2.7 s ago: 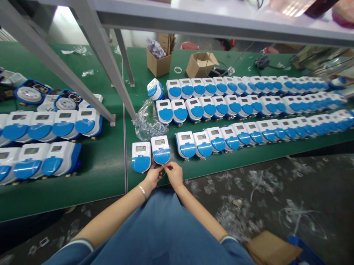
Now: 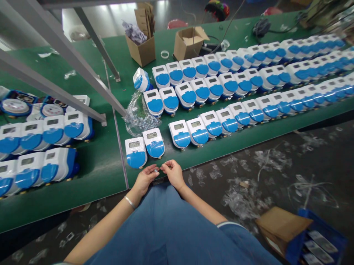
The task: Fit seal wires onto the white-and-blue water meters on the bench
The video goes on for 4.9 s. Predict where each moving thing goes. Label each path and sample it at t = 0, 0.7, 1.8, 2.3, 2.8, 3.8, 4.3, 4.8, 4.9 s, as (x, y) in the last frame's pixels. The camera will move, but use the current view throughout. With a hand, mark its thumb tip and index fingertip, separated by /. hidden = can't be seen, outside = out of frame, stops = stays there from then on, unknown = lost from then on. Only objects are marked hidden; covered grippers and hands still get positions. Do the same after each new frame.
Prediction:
small seal with thin wire: (158, 171) (157, 171) (159, 169) (162, 168) (163, 168) (164, 168) (162, 166) (161, 165) (161, 163)
right hand: (163, 164)/(165, 165) (163, 165)/(164, 166) (162, 164)/(165, 163) (163, 163)/(164, 165) (166, 169)/(165, 173) (166, 168)/(166, 173) (164, 165)/(164, 170) (162, 165)/(162, 166) (164, 164)/(163, 165)

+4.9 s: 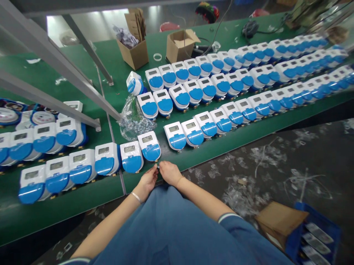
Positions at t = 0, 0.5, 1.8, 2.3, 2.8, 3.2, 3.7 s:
small seal with thin wire: hidden hidden hidden hidden (126, 125) (129, 172) (130, 194)
left hand: (157, 165)/(156, 167) (158, 164)/(157, 166) (156, 172)/(156, 170) (131, 181)/(134, 178) (124, 181)/(127, 175) (127, 176)/(129, 172) (130, 187)/(130, 189)
right hand: (160, 167)/(160, 169) (164, 162)/(162, 169) (146, 134)/(141, 133) (132, 130)/(131, 129) (129, 128)/(129, 127) (134, 171)/(135, 173) (146, 169)/(148, 169)

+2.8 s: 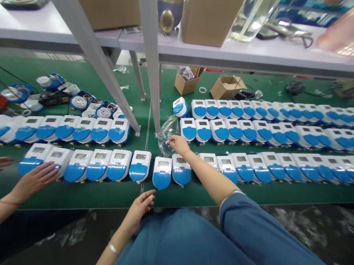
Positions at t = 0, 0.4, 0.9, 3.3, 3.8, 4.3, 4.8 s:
small seal with thin wire: (168, 141) (164, 190) (155, 213) hidden hidden (150, 204) (151, 203)
left hand: (154, 196)/(154, 191) (164, 195)/(163, 190) (157, 206)/(155, 207) unknown
right hand: (170, 145)/(169, 144) (169, 192)/(168, 193) (178, 193)/(178, 193) unknown

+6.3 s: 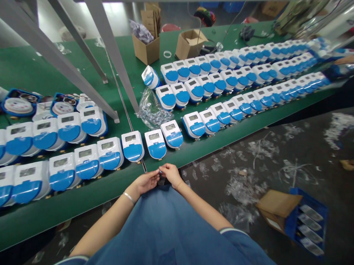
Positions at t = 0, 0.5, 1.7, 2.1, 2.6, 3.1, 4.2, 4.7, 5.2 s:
small seal with thin wire: (159, 172) (160, 171) (163, 168) (163, 168) (162, 164) (162, 164) (163, 161) stops
left hand: (158, 171)/(158, 173) (159, 169)/(159, 170) (163, 165)/(162, 168) (164, 165)/(162, 168) (163, 162)/(162, 165) (162, 161)/(161, 163) (161, 160)/(162, 162) (139, 172)/(142, 170) (114, 185)/(119, 182)
right hand: (159, 167)/(161, 170) (163, 172)/(163, 174) (163, 168)/(164, 169) (163, 168)/(164, 170) (164, 165)/(164, 169) (165, 164)/(164, 168) (164, 157)/(164, 164) (152, 119)/(150, 119) (151, 115)/(150, 116)

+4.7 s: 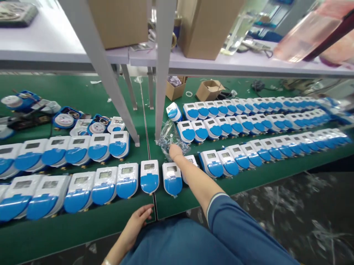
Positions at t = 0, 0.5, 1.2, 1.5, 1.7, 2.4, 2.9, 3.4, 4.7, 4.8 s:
small seal with thin wire: hidden (168, 144) (157, 201) (160, 210) (149, 220) (150, 197) (150, 197) (149, 197) (144, 208) (143, 207)
left hand: (152, 208)/(153, 205) (123, 219)/(127, 215) (158, 198)/(159, 198) (162, 217)/(165, 217) (147, 223)/(150, 221) (148, 197)/(149, 195) (148, 197)/(148, 195) (148, 197)/(148, 195) (140, 204)/(140, 206) (140, 204)/(140, 205)
right hand: (170, 150)/(168, 150) (170, 146)/(168, 146) (161, 207)/(157, 205) (165, 203)/(159, 203) (168, 192)/(165, 189) (153, 198)/(152, 198) (152, 200)/(150, 200) (152, 199)/(149, 199) (153, 200)/(155, 200) (151, 199)/(153, 200)

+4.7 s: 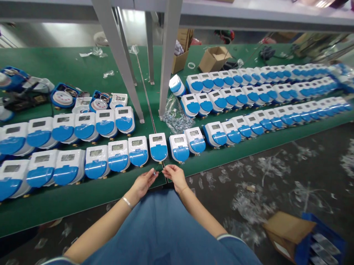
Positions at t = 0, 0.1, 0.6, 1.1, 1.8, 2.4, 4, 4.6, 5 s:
small seal with thin wire: (158, 172) (157, 172) (157, 172) (157, 172) (157, 172) (160, 174) (160, 173) (162, 166) (161, 165)
left hand: (154, 170)/(154, 171) (154, 170)/(154, 171) (154, 170)/(155, 171) (154, 170)/(155, 171) (154, 171)/(156, 171) (158, 174)/(159, 175) (159, 171)/(158, 172) (161, 168)/(161, 169) (160, 167)/(161, 168)
right hand: (166, 166)/(167, 167) (164, 165)/(165, 166) (163, 166)/(164, 167) (163, 166)/(163, 167) (161, 168)/(161, 169) (162, 170)/(161, 177) (163, 171)/(160, 176) (161, 168)/(159, 171) (163, 168)/(161, 170)

